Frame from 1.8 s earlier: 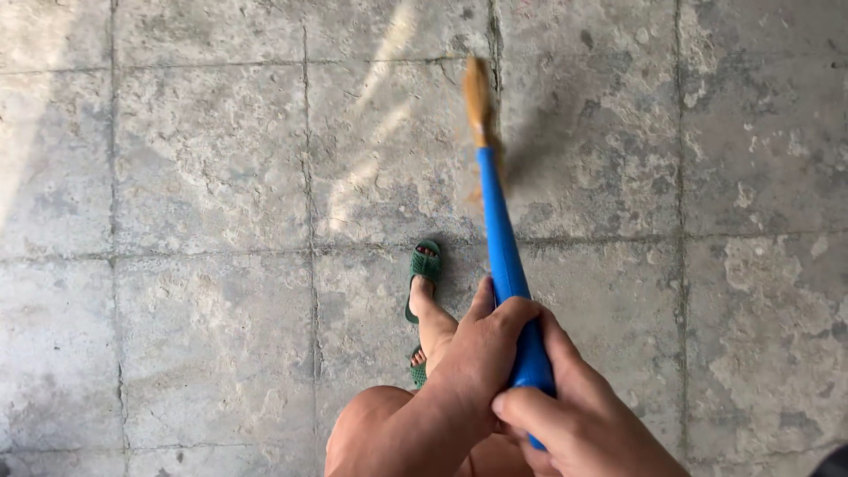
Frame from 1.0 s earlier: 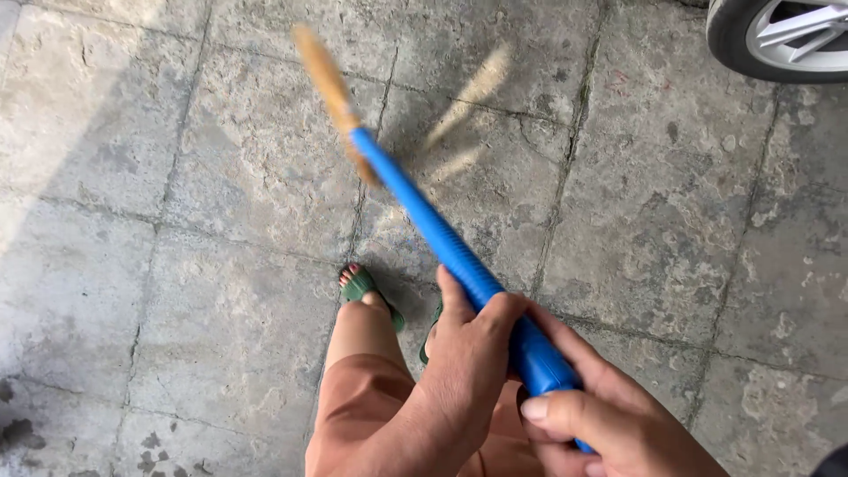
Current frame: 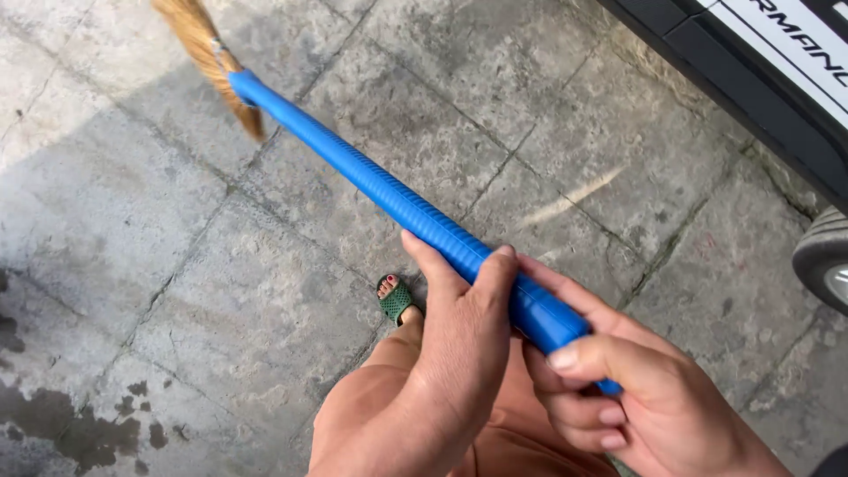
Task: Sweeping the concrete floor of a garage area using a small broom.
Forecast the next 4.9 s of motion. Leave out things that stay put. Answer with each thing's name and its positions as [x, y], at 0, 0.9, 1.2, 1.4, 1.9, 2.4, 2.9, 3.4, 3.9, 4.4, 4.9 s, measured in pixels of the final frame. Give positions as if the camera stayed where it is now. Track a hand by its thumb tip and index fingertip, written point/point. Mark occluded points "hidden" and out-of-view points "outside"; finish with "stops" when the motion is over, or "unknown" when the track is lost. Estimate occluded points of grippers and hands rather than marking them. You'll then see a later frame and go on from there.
straw broom with blue handle: [347, 162] outside outside [81, 5] [267, 412] outside outside outside outside outside outside
left hand: [498, 258]/[407, 230] outside outside outside [274, 291]/[280, 266] [33, 121]/[47, 109] outside outside/[229, 448] outside outside outside
right hand: [568, 365]/[502, 272] outside outside outside/[247, 9] [252, 278]/[272, 300] [3, 121]/[27, 150] outside outside/[246, 471] outside outside outside

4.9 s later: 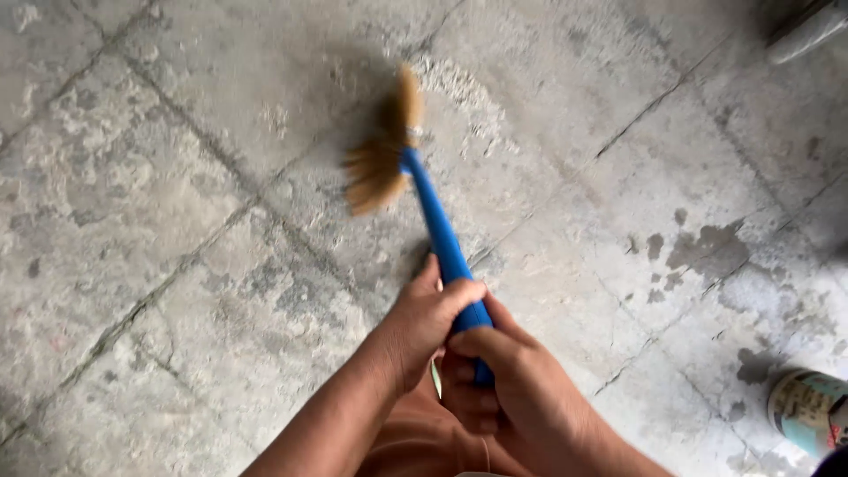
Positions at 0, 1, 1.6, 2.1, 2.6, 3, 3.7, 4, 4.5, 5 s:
straw broom with blue handle: [433, 215] outside outside outside outside outside outside outside outside outside
left hand: [477, 285]/[478, 283] outside outside outside outside outside outside outside outside outside
right hand: [462, 344]/[442, 310] outside outside outside outside outside outside outside outside outside

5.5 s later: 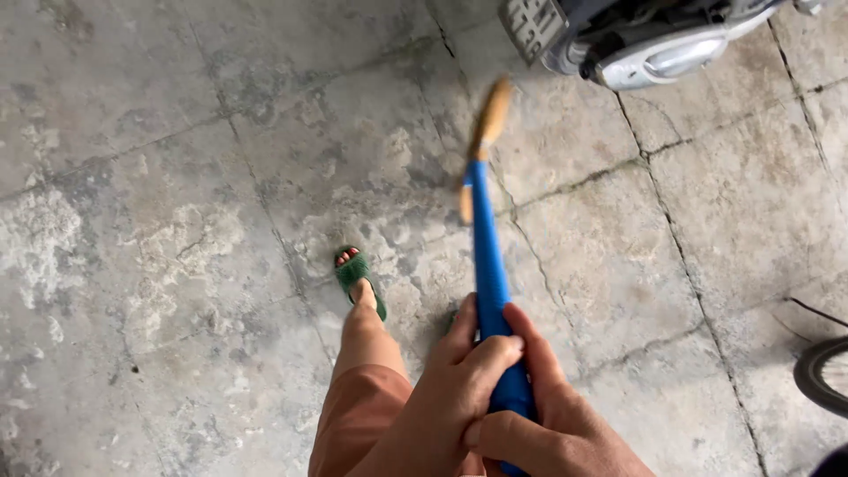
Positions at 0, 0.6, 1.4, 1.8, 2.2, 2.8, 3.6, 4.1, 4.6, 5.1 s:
straw broom with blue handle: [485, 233] [137, 92] outside outside outside outside outside [614, 7] [664, 172] [756, 306]
left hand: [503, 346]/[520, 315] [219, 139]/[234, 152] [193, 0]/[209, 7] outside outside/[513, 2] outside outside outside/[557, 34] [586, 202]/[569, 209] [704, 244]/[654, 258]
right hand: [487, 429]/[496, 314] [199, 156]/[201, 136] [152, 51]/[198, 16] outside outside/[504, 19] outside outside outside/[509, 13] [578, 196]/[596, 197] [681, 189]/[678, 236]

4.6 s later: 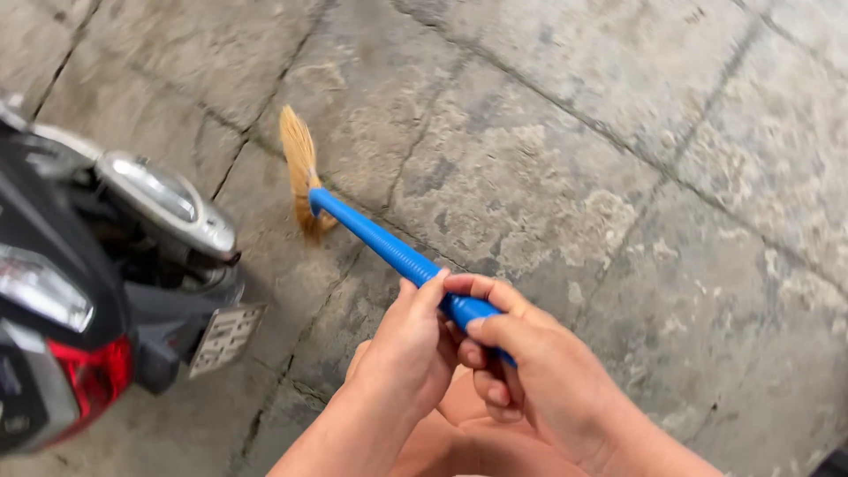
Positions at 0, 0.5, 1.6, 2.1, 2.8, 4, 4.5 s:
straw broom with blue handle: [372, 235] [436, 72] outside outside outside outside outside
left hand: [440, 275]/[449, 278] [410, 154]/[449, 185] outside outside outside outside outside
right hand: [481, 323]/[449, 287] [415, 244]/[419, 181] outside outside outside outside outside

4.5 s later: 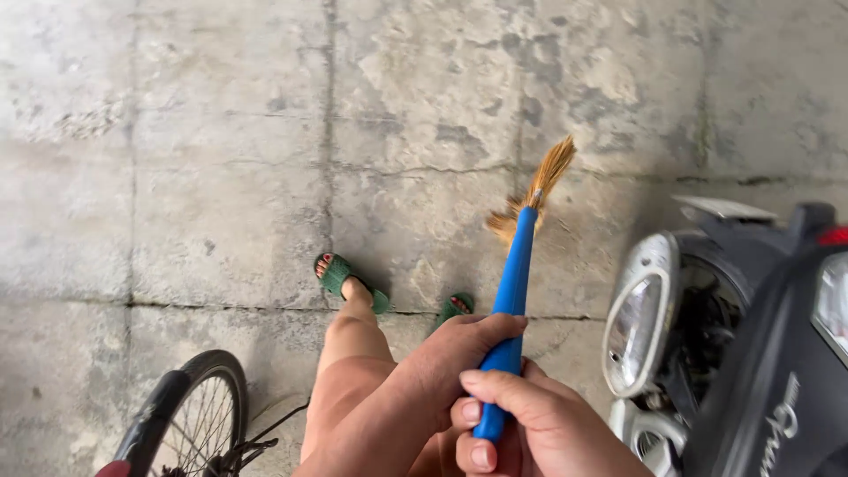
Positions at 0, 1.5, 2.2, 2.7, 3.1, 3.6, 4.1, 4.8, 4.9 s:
straw broom with blue handle: [517, 265] [347, 36] outside outside outside outside outside outside outside
left hand: [512, 322]/[516, 353] [353, 84]/[376, 115] [683, 35]/[636, 72] outside outside outside outside outside outside
right hand: [476, 394]/[466, 369] [285, 151]/[344, 101] [731, 29]/[717, 2] outside outside outside outside outside outside

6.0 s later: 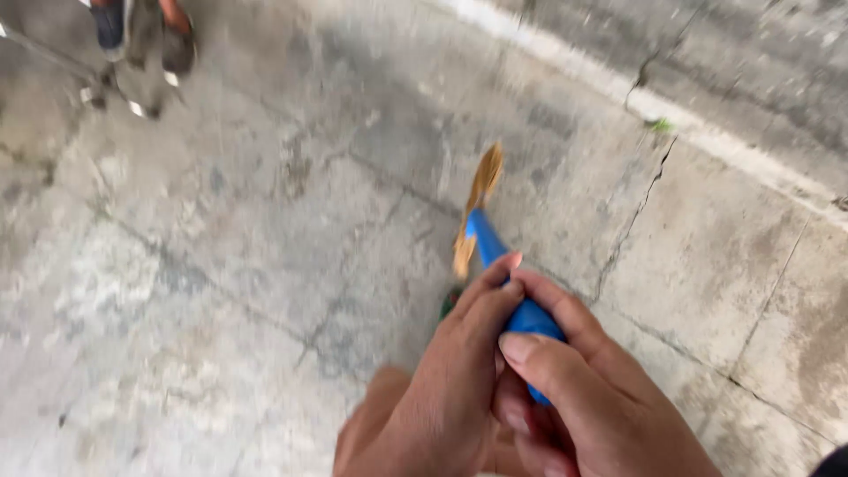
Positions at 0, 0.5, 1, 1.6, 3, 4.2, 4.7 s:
straw broom with blue handle: [489, 246] [447, 42] outside outside outside outside outside
left hand: [502, 292]/[528, 267] [495, 106]/[503, 101] outside outside outside outside outside
right hand: [527, 351]/[498, 283] [535, 124]/[487, 106] outside outside outside outside outside

